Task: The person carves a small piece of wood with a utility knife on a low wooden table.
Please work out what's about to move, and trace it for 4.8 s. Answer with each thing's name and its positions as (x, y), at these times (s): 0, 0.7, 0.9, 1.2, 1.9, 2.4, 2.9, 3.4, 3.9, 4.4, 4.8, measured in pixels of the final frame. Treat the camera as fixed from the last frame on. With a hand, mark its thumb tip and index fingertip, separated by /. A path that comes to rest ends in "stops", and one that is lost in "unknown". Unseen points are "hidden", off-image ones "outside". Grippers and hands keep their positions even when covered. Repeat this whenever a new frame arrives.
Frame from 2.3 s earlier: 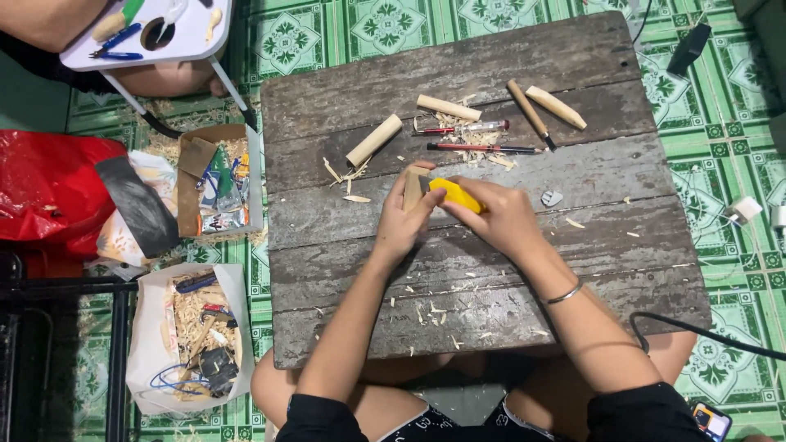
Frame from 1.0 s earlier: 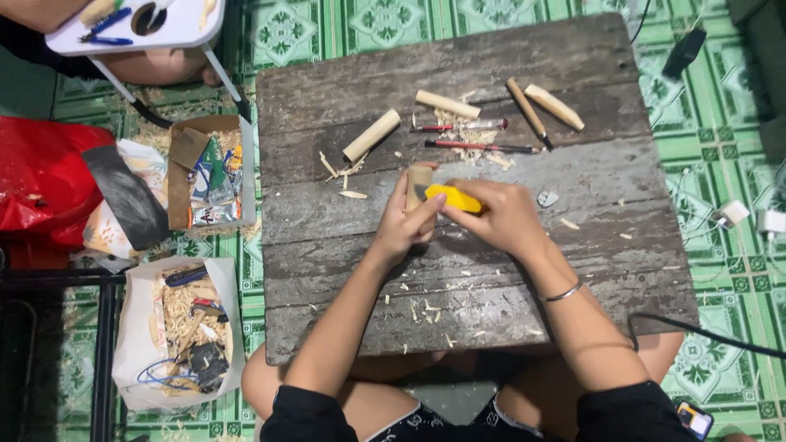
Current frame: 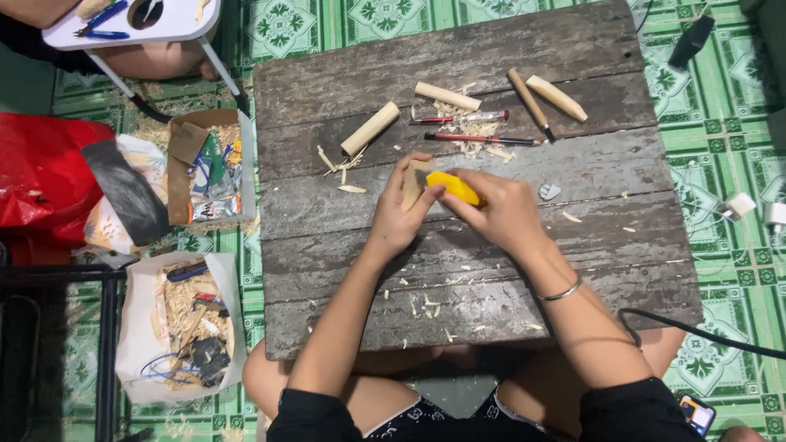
yellow utility knife: (451, 187) (455, 184) (458, 191) (496, 145) (454, 201) (454, 189) (455, 199) (459, 190) (489, 157) (457, 193) (456, 184)
left hand: (445, 185)/(430, 154) (442, 189)/(419, 147) (444, 199)/(429, 148) (443, 197)/(429, 154) (443, 208)/(428, 148) (443, 190)/(428, 148) (442, 204)/(426, 151) (442, 195)/(432, 156) (413, 180)/(412, 150) (434, 204)/(434, 159) (439, 189)/(431, 164)
right hand: (445, 198)/(451, 177) (449, 199)/(457, 177) (457, 202)/(459, 184) (481, 162)/(497, 145) (452, 215)/(456, 194) (452, 202)/(455, 181) (453, 213)/(453, 190) (452, 201)/(456, 178) (475, 166)/(486, 148) (447, 207)/(454, 184) (449, 196)/(454, 175)

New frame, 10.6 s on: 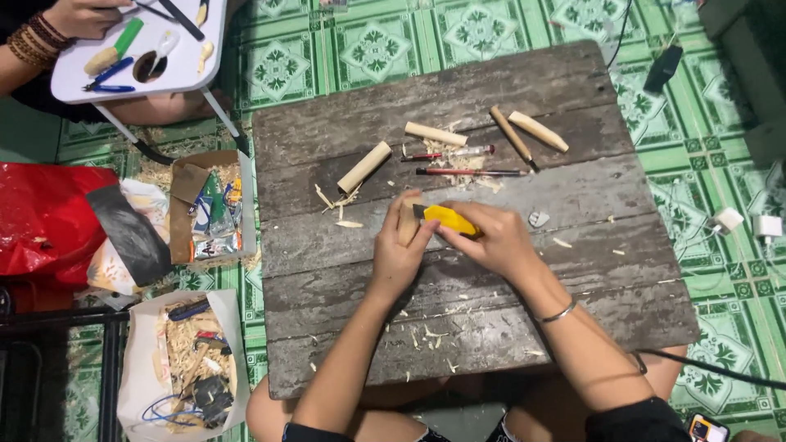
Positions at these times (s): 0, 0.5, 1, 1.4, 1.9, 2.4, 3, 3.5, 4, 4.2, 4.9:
left hand: (438, 219)/(417, 188) (437, 223)/(418, 195) (439, 222)/(424, 198) (446, 227)/(431, 197) (445, 225)/(429, 202) (445, 222)/(423, 190) (438, 218)/(421, 194) (446, 231)/(433, 203) (450, 243)/(437, 206) (447, 232)/(434, 201) (445, 231)/(429, 198)
right hand: (441, 229)/(446, 209) (444, 232)/(448, 209) (445, 232)/(447, 211) (447, 236)/(450, 214) (447, 233)/(450, 213) (448, 231)/(454, 212) (445, 227)/(450, 207) (446, 237)/(451, 215) (448, 247)/(452, 222) (449, 238)/(454, 214) (446, 239)/(453, 215)

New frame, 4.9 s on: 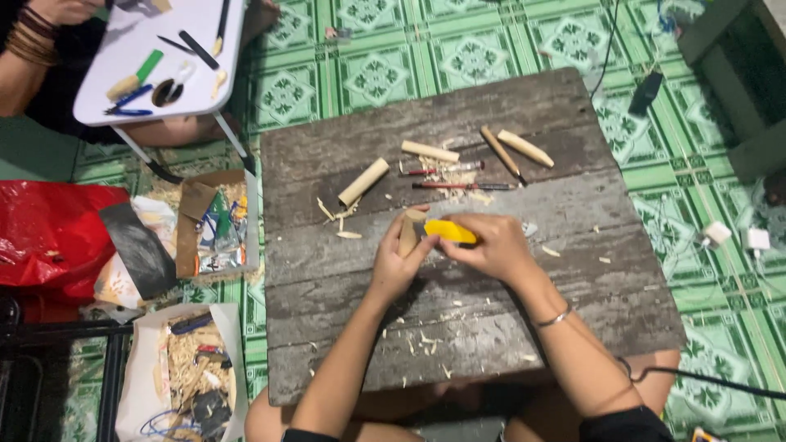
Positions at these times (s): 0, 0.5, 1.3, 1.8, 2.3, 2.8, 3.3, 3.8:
short pale wooden dowel: (411, 231) (406, 226) (418, 211) (414, 231) (416, 230) stops
left hand: (437, 235)/(422, 205) (400, 226)/(409, 206) (417, 234)/(414, 205) (426, 259)/(419, 205) (435, 259)/(418, 200) (435, 259)/(410, 204) (436, 250)/(408, 200) (443, 245)/(411, 196)
right hand: (439, 244)/(445, 221) (438, 241)/(445, 220) (445, 228)/(446, 208) (446, 219)/(458, 232) (447, 237)/(467, 245) (447, 229)/(462, 241) (446, 223)/(463, 240) (449, 218)/(465, 240)

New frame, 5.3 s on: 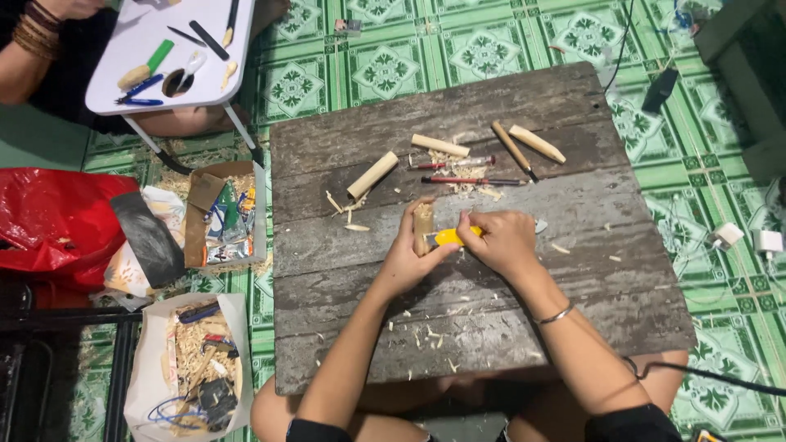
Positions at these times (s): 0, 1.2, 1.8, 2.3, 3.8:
left hand: (452, 247)/(427, 196) (452, 235)/(425, 205) (465, 244)/(443, 200) (458, 238)/(432, 198) (439, 231)/(423, 191)
right hand: (461, 220)/(475, 238) (465, 207)/(476, 236) (463, 214)/(474, 236) (466, 209)/(474, 234) (440, 236)/(442, 217)

